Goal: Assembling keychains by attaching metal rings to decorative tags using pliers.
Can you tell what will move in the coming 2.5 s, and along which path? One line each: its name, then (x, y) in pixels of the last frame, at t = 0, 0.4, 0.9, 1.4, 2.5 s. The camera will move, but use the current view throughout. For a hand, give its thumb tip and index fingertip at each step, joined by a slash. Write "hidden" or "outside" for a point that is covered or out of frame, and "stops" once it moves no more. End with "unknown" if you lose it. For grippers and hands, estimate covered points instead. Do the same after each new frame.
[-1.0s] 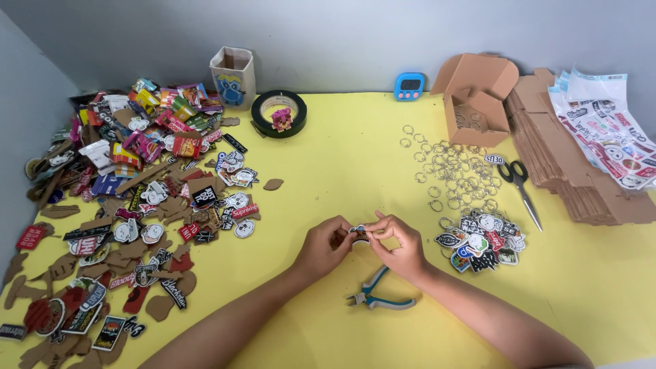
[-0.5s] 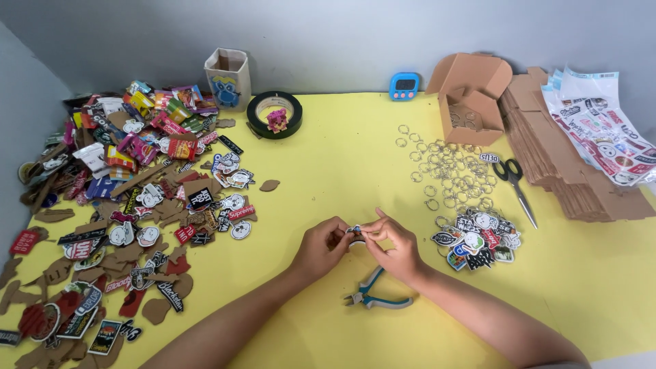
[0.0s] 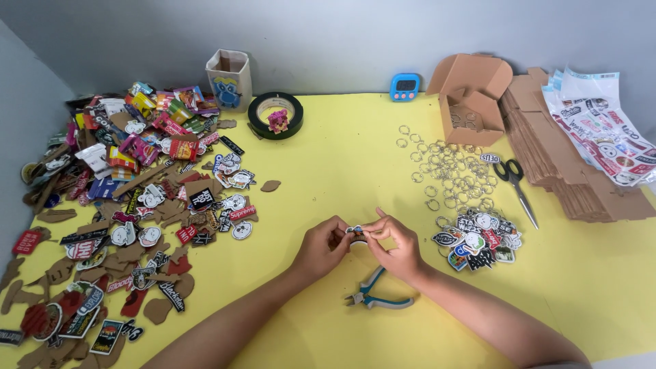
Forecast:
right hand: (365, 234)/(375, 243) (365, 233)/(376, 243) (365, 234)/(375, 242) (363, 235)/(373, 243) (364, 232)/(369, 219)

